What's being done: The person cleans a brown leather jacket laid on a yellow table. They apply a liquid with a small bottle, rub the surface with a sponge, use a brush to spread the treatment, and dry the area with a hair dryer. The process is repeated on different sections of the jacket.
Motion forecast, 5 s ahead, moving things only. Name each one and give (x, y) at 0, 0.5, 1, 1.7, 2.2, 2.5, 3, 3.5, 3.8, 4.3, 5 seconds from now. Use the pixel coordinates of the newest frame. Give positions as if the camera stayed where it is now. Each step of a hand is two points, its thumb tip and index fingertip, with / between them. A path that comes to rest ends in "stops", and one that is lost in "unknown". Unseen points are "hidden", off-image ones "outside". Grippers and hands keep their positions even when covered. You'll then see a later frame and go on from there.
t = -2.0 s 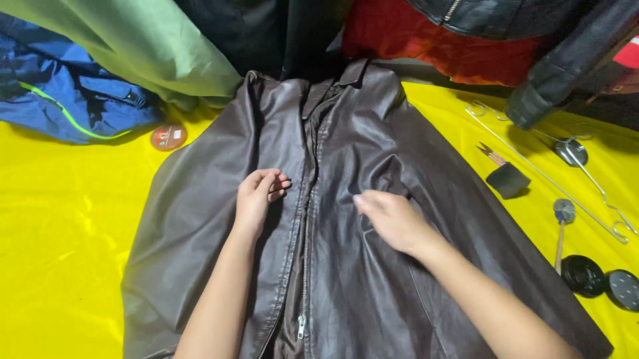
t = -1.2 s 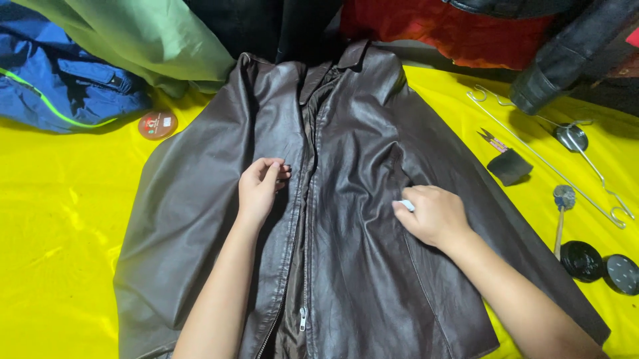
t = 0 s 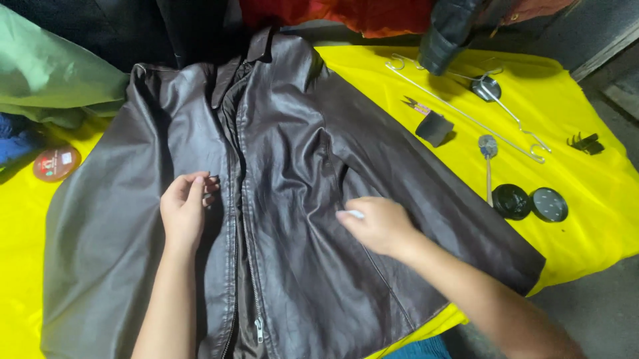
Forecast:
small clear spray bottle: (352, 214) (386, 220) (262, 289) (396, 236) (332, 270) (295, 331) (418, 261) (340, 306) (305, 357) (433, 303) (458, 218)
right hand: (340, 216)/(347, 216) (376, 221)/(388, 223) (258, 294)/(275, 280) (386, 239)/(400, 234) (324, 277)/(340, 271) (286, 339)/(301, 320) (405, 262)/(420, 262) (332, 313)/(348, 302) outside/(312, 344) (421, 304)/(438, 304) (450, 222)/(456, 217)

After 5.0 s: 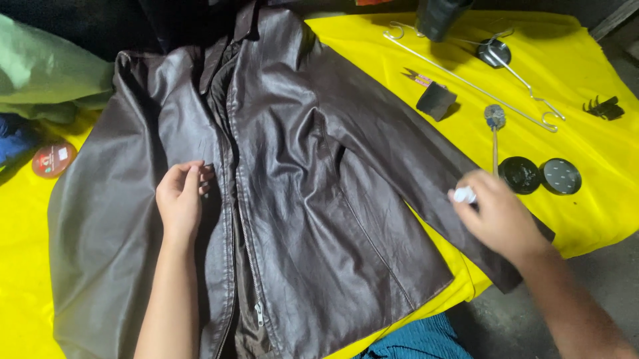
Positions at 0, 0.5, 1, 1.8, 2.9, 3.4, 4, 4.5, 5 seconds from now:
small clear spray bottle: (464, 195) (477, 117) (473, 104) stops
wooden-handled brush with blue-grey head: (495, 134) (498, 131) (500, 128) (354, 134) (285, 211) (264, 214) (263, 203) (260, 204) (266, 203)
left hand: (194, 166)/(203, 165) (211, 173)/(217, 168) (274, 203)/(268, 171) (247, 185)/(241, 159) (248, 182)/(250, 171) (244, 188)/(250, 209) (227, 177)/(233, 200) (222, 179)/(237, 198) (236, 178)/(243, 198)
right hand: (454, 200)/(460, 194) (471, 116)/(483, 108) (489, 141)/(497, 144) (373, 146)/(369, 137) (312, 214)/(298, 209) (282, 221)/(274, 217) (283, 217)/(273, 195) (291, 218)/(285, 221) (290, 219)/(287, 210)

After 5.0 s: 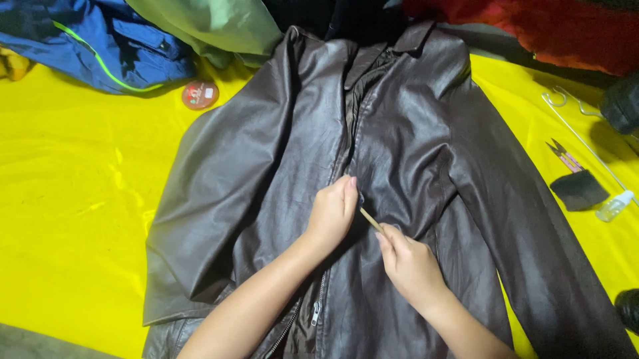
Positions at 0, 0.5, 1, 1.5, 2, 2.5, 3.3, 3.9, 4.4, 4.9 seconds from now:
wooden-handled brush with blue-grey head: (368, 216) (373, 218) outside (392, 201) (372, 328) (404, 185) (429, 209) outside (416, 242) (451, 247)
brown leather jacket: (359, 209) (359, 209) (359, 209) (359, 209) (356, 199) (362, 198) (358, 194) stops
left hand: (353, 182)/(348, 201) (329, 156)/(348, 157) (354, 175)/(360, 170) (367, 211)/(373, 191) (371, 189)/(379, 164) (371, 169)/(375, 151) (401, 203)/(412, 184) (397, 202)/(414, 181) (397, 203)/(412, 182) (392, 207)/(419, 190)
right hand: (380, 240)/(379, 230) (397, 235)/(391, 228) outside (419, 235)/(408, 213) (425, 355)/(398, 334) (428, 218)/(417, 201) (460, 248)/(446, 227) outside/(447, 358) (455, 277)/(439, 255) (493, 287)/(479, 265)

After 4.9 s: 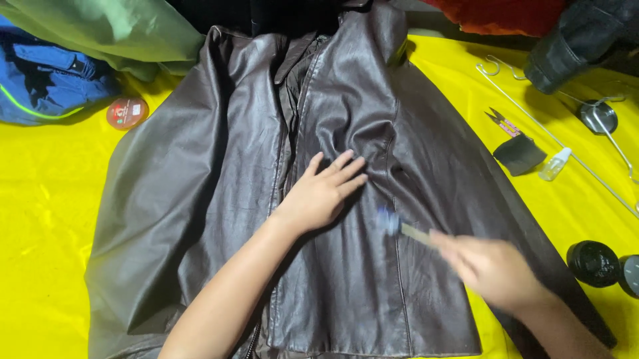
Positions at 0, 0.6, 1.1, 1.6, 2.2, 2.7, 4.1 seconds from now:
wooden-handled brush with blue-grey head: (403, 228) (412, 350) (402, 199) (434, 336) (439, 309) (451, 234) (412, 256)
left hand: (340, 198)/(363, 176) (335, 200)/(367, 184) (335, 203)/(365, 185) (333, 200)/(368, 185) (332, 200)/(368, 184) (333, 201)/(369, 184) (394, 239)/(408, 241)
right hand: (445, 261)/(431, 242) outside/(449, 349) (444, 224)/(430, 211) outside/(472, 340) (494, 346)/(473, 319) (492, 280)/(483, 255) (451, 294)/(443, 269)

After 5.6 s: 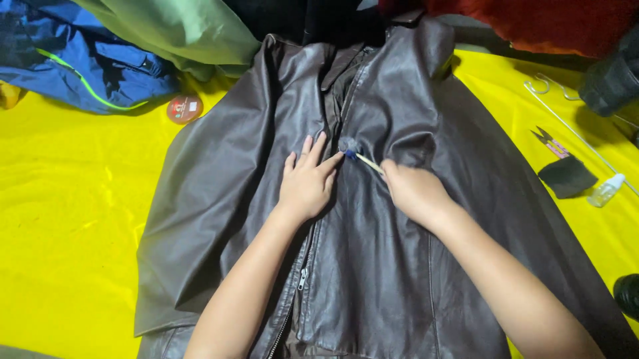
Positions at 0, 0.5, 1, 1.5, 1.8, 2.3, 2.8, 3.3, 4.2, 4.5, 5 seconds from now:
wooden-handled brush with blue-grey head: (360, 157) (340, 274) (361, 240) (359, 350) (401, 222) (396, 339) (405, 326) (450, 317) (637, 248) (627, 249) (610, 251)
black sponge: (567, 177) (567, 177) (567, 177) (567, 177) (567, 177) (567, 177) (567, 177) (567, 177) (567, 177) (571, 172) (391, 144)
left hand: (333, 171)/(342, 154) (331, 173)/(341, 152) (336, 174)/(339, 153) (337, 175)/(340, 153) (352, 182)/(339, 153) (354, 195)/(340, 153) (355, 195)/(341, 153) (356, 194)/(343, 152) (351, 183)/(332, 143) (336, 169)/(333, 147) (333, 167)/(344, 153)
right hand: (387, 177)/(389, 172) (385, 298)/(370, 282) (399, 276)/(382, 249) (416, 358)/(383, 340) (437, 267)/(417, 236) outside/(424, 339) (458, 354)/(427, 328) (496, 355)/(471, 325) (624, 266)/outside (571, 188)/(601, 165) (394, 157)/(398, 121)

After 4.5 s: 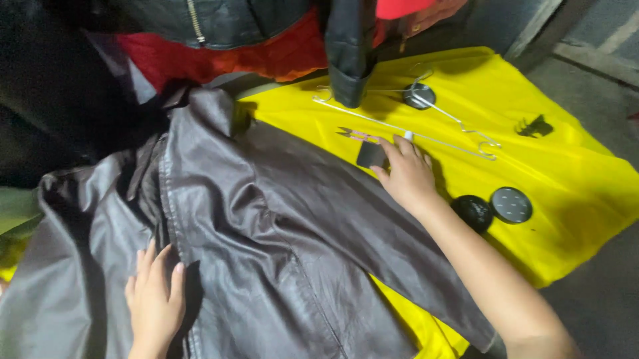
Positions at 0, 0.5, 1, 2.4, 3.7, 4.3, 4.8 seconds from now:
black sponge: (370, 155) (213, 220) (205, 290) (232, 316) outside (314, 315) (306, 298)
left hand: (181, 270)/(170, 249) (175, 271)/(180, 250) (170, 272)/(179, 253) (183, 269)/(179, 252) (205, 268)/(181, 250) (199, 272)/(179, 252) (205, 267)/(181, 249)
right hand: (375, 168)/(381, 141) (218, 233)/(199, 202) (204, 302)/(189, 291) (238, 327)/(224, 324) outside (331, 338)/(309, 338) (323, 318)/(300, 308)

